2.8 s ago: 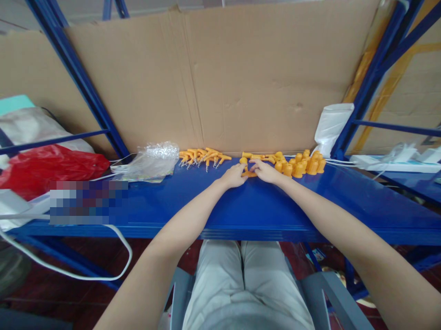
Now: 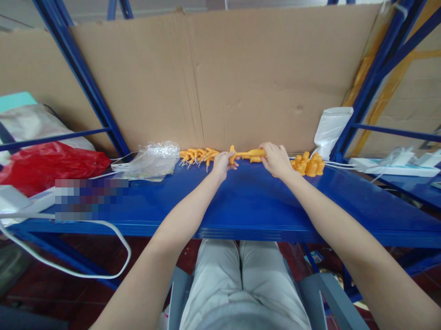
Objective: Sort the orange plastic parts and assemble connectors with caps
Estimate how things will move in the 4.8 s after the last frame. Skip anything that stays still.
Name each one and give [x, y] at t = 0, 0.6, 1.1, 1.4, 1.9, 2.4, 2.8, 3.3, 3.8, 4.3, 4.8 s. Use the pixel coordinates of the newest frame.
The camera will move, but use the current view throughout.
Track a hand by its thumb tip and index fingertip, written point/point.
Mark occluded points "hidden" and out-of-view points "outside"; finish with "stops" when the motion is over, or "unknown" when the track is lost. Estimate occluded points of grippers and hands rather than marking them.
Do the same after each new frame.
orange T-handle corkscrew: [234, 154] [233, 155] [234, 156] [235, 157] [222, 156] [226, 156] [229, 158] [233, 159] [234, 159] stops
orange plastic corkscrew cap: [256, 153] [254, 156] [254, 157] [253, 154] [275, 149] [268, 165] [271, 167] stops
left hand: [235, 152]/[235, 153] [233, 152]/[235, 152] [234, 155]/[235, 156] [233, 154]/[235, 153] [219, 151]/[220, 151] [224, 151]/[224, 152] [227, 152]/[227, 152] [230, 155]/[230, 156] [231, 157]/[232, 157] [232, 156]/[233, 157] [235, 156]/[235, 158]
right hand: [262, 156]/[257, 149] [260, 159]/[255, 153] [258, 160]/[252, 152] [264, 153]/[255, 150] [271, 149]/[275, 148] [265, 165]/[266, 159] [271, 169]/[268, 160] [268, 167]/[270, 162] [271, 162]/[269, 162] [271, 161]/[266, 162] [268, 160]/[262, 153]

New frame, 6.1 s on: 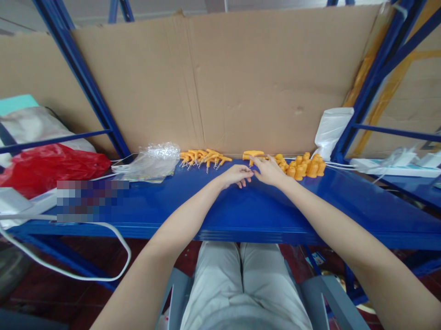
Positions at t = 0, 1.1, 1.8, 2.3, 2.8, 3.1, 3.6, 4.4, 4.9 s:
orange T-handle corkscrew: hidden hidden hidden hidden hidden [217, 156] [232, 154] [239, 154] [237, 155]
orange plastic corkscrew cap: [259, 160] [259, 160] [259, 160] [255, 160] [253, 159] [251, 159] [247, 157] [258, 161] [256, 154]
left hand: [255, 174]/[251, 176] [211, 163]/[210, 161] [208, 163]/[207, 157] [216, 164]/[215, 161] [215, 164]/[210, 159] [218, 160]/[216, 154] [231, 147]/[238, 157] [241, 154]/[239, 157] [240, 152]/[237, 154]
right hand: [254, 169]/[246, 156] [253, 176]/[245, 165] [254, 177]/[247, 172] [260, 162]/[257, 160] [253, 163]/[249, 161] [250, 158]/[245, 154] [255, 164]/[244, 162] [256, 164]/[252, 159] [260, 157]/[254, 151]

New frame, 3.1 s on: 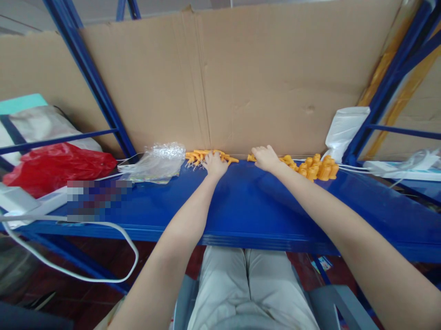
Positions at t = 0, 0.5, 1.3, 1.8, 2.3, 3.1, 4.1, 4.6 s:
orange T-handle corkscrew: [223, 157] [239, 154] [247, 155] [245, 156] [245, 154] [241, 154] [244, 156] [245, 161]
orange plastic corkscrew cap: [259, 159] [256, 158] [266, 162] [264, 155] [264, 154] [264, 154] [267, 151] [267, 164]
left hand: [224, 160]/[222, 154] [238, 148]/[245, 157] [248, 155]/[246, 157] [247, 153]/[245, 154] [249, 151]/[244, 153] [243, 152]/[241, 152] [243, 152]/[243, 156] [247, 157]/[245, 161]
right hand: [257, 159]/[252, 155] [263, 165]/[252, 163] [264, 165]/[259, 160] [269, 158]/[262, 152] [269, 151]/[266, 152] [266, 157]/[267, 152] [278, 156]/[268, 146] [265, 167]/[262, 162]

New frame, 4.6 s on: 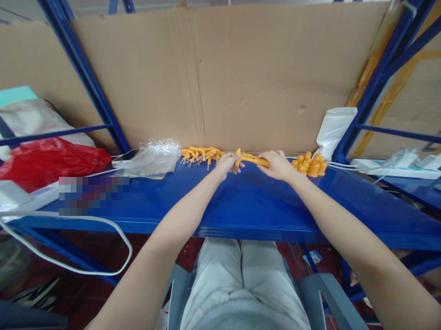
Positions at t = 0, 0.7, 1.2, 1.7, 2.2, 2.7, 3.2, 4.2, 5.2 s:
orange T-handle corkscrew: [239, 158] [224, 154] [230, 158] [232, 159] [241, 157] [258, 149] [257, 149] hidden hidden
orange plastic corkscrew cap: [260, 161] [276, 149] [264, 165] [270, 168] hidden hidden hidden hidden hidden
left hand: [241, 154]/[239, 158] [222, 148]/[222, 151] [229, 148]/[228, 152] [230, 150]/[227, 154] [238, 149]/[239, 155] [255, 158]/[254, 164] [259, 166]/[255, 168] [230, 161]/[232, 162] [225, 166]/[226, 162]
right hand: [259, 164]/[256, 159] [272, 152]/[273, 146] [263, 167]/[261, 160] [269, 165]/[266, 161] [247, 170]/[235, 160] [259, 159]/[249, 150] [260, 162]/[250, 151] [260, 162]/[258, 160] [254, 161]/[253, 157]

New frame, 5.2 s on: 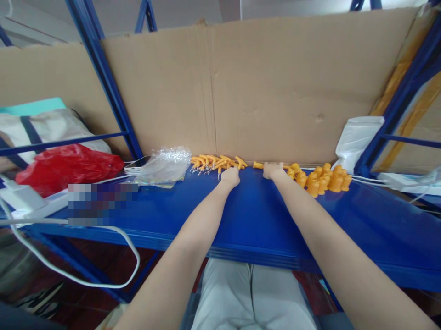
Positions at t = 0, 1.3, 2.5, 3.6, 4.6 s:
orange T-handle corkscrew: [235, 166] [263, 159] [253, 161] [247, 164] [251, 165]
orange plastic corkscrew cap: [260, 165] [290, 150] [278, 164] [271, 172] [273, 167]
left hand: [236, 176]/[237, 172] [266, 158]/[262, 158] [260, 158]/[254, 160] [252, 156]/[249, 160] [253, 161]/[253, 163]
right hand: [266, 171]/[265, 166] [268, 151]/[274, 152] [274, 152]/[284, 166] [267, 175]/[262, 170] [275, 167]/[270, 166]

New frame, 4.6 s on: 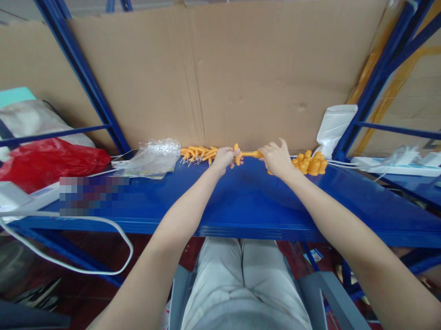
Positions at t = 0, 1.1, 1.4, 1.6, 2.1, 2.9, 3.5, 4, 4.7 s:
orange plastic corkscrew cap: [256, 154] [257, 153] [258, 154] [257, 155] [260, 155] [266, 156] [265, 163] [269, 163] hidden
left hand: [240, 150]/[240, 152] [241, 145]/[241, 152] [239, 145]/[240, 154] [239, 144]/[239, 154] [236, 145]/[236, 153] [231, 142]/[231, 150] [233, 141]/[233, 149] [235, 151]/[235, 153] [239, 151]/[236, 156]
right hand: [261, 155]/[256, 155] [257, 156]/[255, 153] [256, 157]/[256, 153] [254, 156]/[253, 153] [259, 157]/[254, 151] [262, 154]/[262, 152] [265, 160]/[263, 161] [270, 161]/[268, 160] [258, 159]/[254, 149]

